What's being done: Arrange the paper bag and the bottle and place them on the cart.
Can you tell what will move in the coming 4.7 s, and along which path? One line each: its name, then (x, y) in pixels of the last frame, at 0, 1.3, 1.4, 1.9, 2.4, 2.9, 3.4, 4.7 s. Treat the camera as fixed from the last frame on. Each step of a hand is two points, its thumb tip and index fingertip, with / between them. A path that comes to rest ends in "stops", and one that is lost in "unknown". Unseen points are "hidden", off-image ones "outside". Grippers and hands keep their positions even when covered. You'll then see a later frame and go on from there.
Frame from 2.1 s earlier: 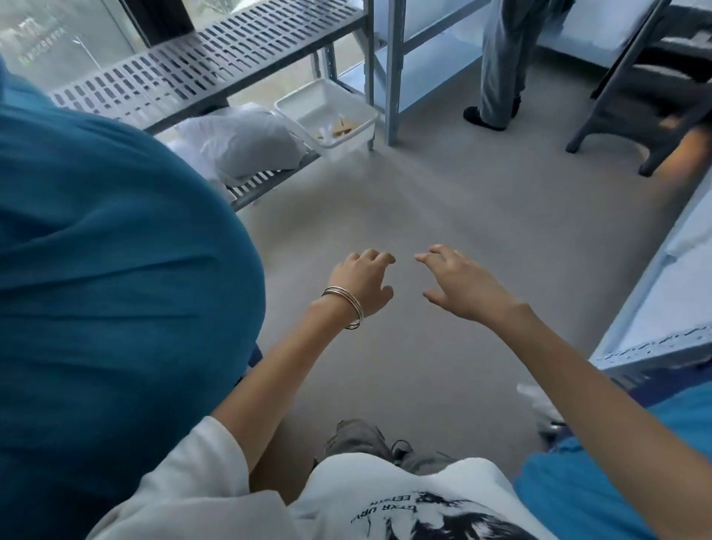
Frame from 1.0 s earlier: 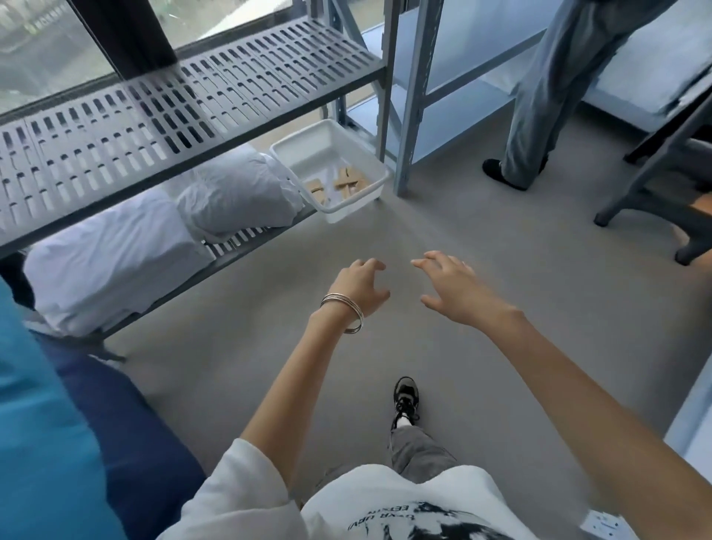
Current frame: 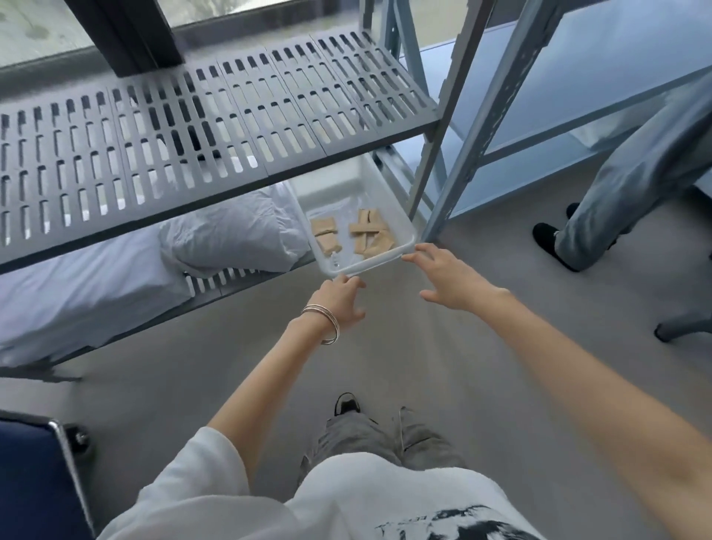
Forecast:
small brown paper sachet: (328, 243) (328, 243) (328, 243) (328, 243) (328, 243) (336, 239) (344, 235) (347, 230)
left hand: (358, 310)/(361, 283) (364, 240)/(355, 228) (361, 236)/(354, 224) (362, 237)/(354, 228) (336, 246)/(337, 239) (337, 249)/(334, 236) (341, 245)/(337, 233) (361, 244)/(350, 233)
right hand: (421, 291)/(405, 252) (385, 249)/(368, 217) (382, 251)/(367, 220) (375, 247)/(361, 217) (385, 238)/(356, 233) (384, 239)/(367, 232) (367, 230)/(362, 226) (374, 238)/(353, 225)

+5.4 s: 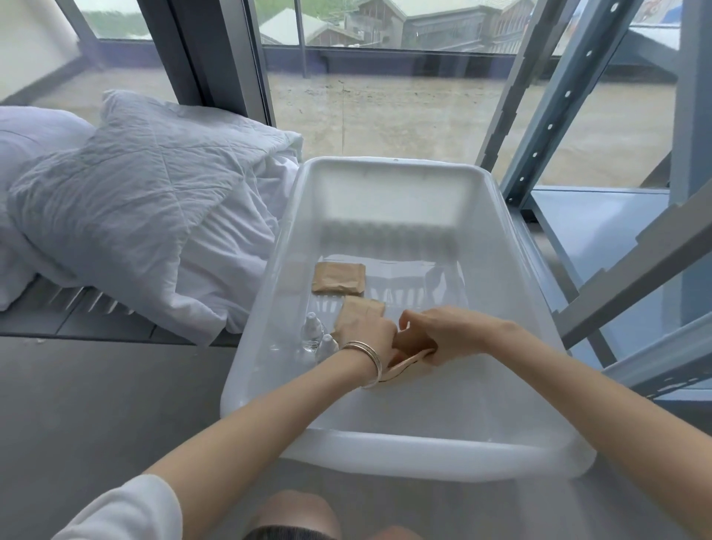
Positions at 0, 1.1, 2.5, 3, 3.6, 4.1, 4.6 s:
bunch of long brown paper packets: (409, 351) (400, 365) (414, 353) (410, 360) (411, 347) (418, 337) (422, 340)
small brown paper sachet: (360, 312) (360, 312) (360, 312) (360, 312) (363, 267) (332, 351) (337, 348)
small brown paper sachet: (338, 278) (338, 278) (338, 278) (351, 272) (365, 264) (329, 349) (334, 346)
left hand: (400, 340)/(388, 337) (372, 369)/(383, 344) (368, 315)/(365, 295) (371, 330)/(369, 288) (363, 270)/(352, 273) (329, 352)/(330, 348) (323, 341)/(333, 337)
right hand: (428, 357)/(409, 329) (436, 368)/(415, 332) (416, 355)/(407, 338) (418, 371)/(415, 345) (452, 388)/(436, 358) (432, 336)/(424, 324) (431, 342)/(426, 328)

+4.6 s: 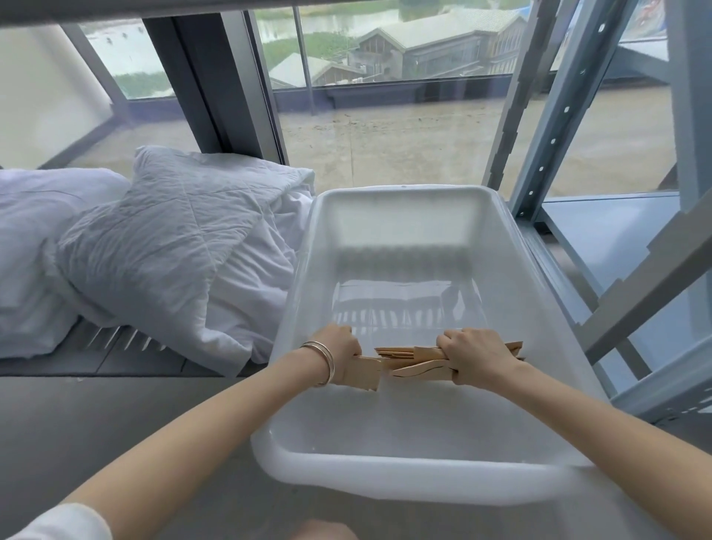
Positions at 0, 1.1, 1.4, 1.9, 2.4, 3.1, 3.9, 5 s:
bunch of long brown paper packets: (443, 361) (444, 347) (443, 351) (443, 357) (455, 335) (526, 170) hidden hidden
small brown paper sachet: (358, 373) (364, 331) (353, 323) (358, 328) (361, 371) hidden hidden hidden
small brown paper sachet: (356, 371) (365, 328) (358, 316) (361, 322) (366, 369) (222, 339) hidden hidden
left hand: (345, 366)/(354, 362) (364, 334)/(354, 318) (356, 327)/(352, 282) (367, 335)/(357, 311) (355, 365)/(363, 338) (103, 275)/(112, 169) unknown
right hand: (452, 362)/(445, 349) (455, 353)/(450, 335) (455, 357)/(450, 337) (457, 360)/(452, 346) (466, 345)/(464, 325) (601, 183)/(558, 143) unknown

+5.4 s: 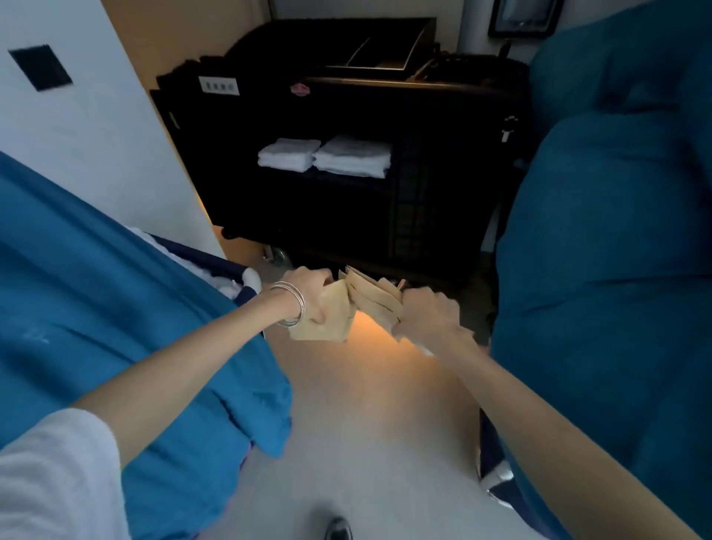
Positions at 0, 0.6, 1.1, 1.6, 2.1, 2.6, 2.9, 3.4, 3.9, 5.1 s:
bunch of long brown paper packets: (392, 308) (364, 195) (352, 126) (326, 70) (336, 39) (324, 41) (313, 43) (309, 63) stops
small brown paper sachet: (325, 315) (307, 193) (307, 120) (286, 61) (300, 30) (290, 27) (289, 40) (283, 58) (276, 66) (276, 66)
small brown paper sachet: (329, 313) (307, 185) (307, 111) (286, 54) (294, 20) (287, 20) (285, 33) (272, 55) stops
small clear bottle with white cap: hidden hidden hidden hidden hidden hidden hidden (288, 43) (283, 42) (261, 48)
left hand: (325, 321)/(327, 283) (303, 192)/(312, 173) (305, 122)/(308, 106) (286, 67)/(286, 50) (304, 36)/(305, 21) (293, 34)/(292, 20) (293, 45)/(289, 33) (289, 47)/(288, 37) (276, 50)/(281, 42) (254, 43)/(259, 45)
right hand: (396, 329)/(404, 310) (361, 194)/(366, 184) (351, 124)/(354, 115) (323, 71)/(328, 61) (323, 41)/(335, 32) (312, 41)/(323, 33) (299, 41)/(311, 27) (290, 45)/(309, 22) (290, 41)/(294, 31) (264, 42)/(264, 37)

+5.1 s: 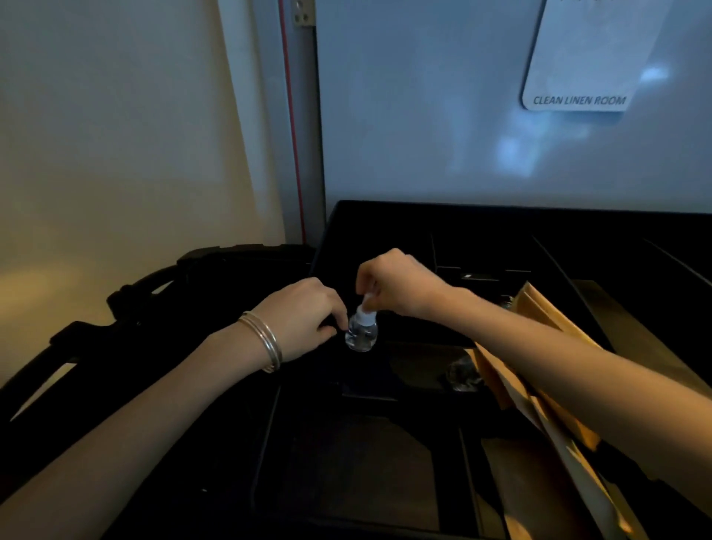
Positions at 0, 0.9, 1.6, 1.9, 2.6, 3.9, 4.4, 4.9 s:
small brown paper sachet: (532, 490) (532, 490) (532, 490) (532, 490) (532, 490) (482, 321) (499, 315) (480, 312)
small clear bottle with white cap: (362, 328) (335, 323) stops
small clear bottle with white cap: (464, 374) (469, 372) (417, 339) (415, 349) (362, 329) hidden (396, 313) (396, 313)
left hand: (339, 321)/(353, 320) (413, 382)/(421, 375) (407, 358)/(391, 335) (400, 366)/(382, 343) (377, 379)/(372, 372) (458, 301)/(465, 292) (427, 278)/(443, 307) (449, 312)/(450, 299)
right hand: (362, 303)/(357, 285) (475, 383)/(448, 356) (399, 381)/(399, 318) (410, 362)/(398, 310) (356, 312)/(357, 302) (523, 291)/(488, 315) (504, 304)/(504, 304) (506, 298)/(508, 273)

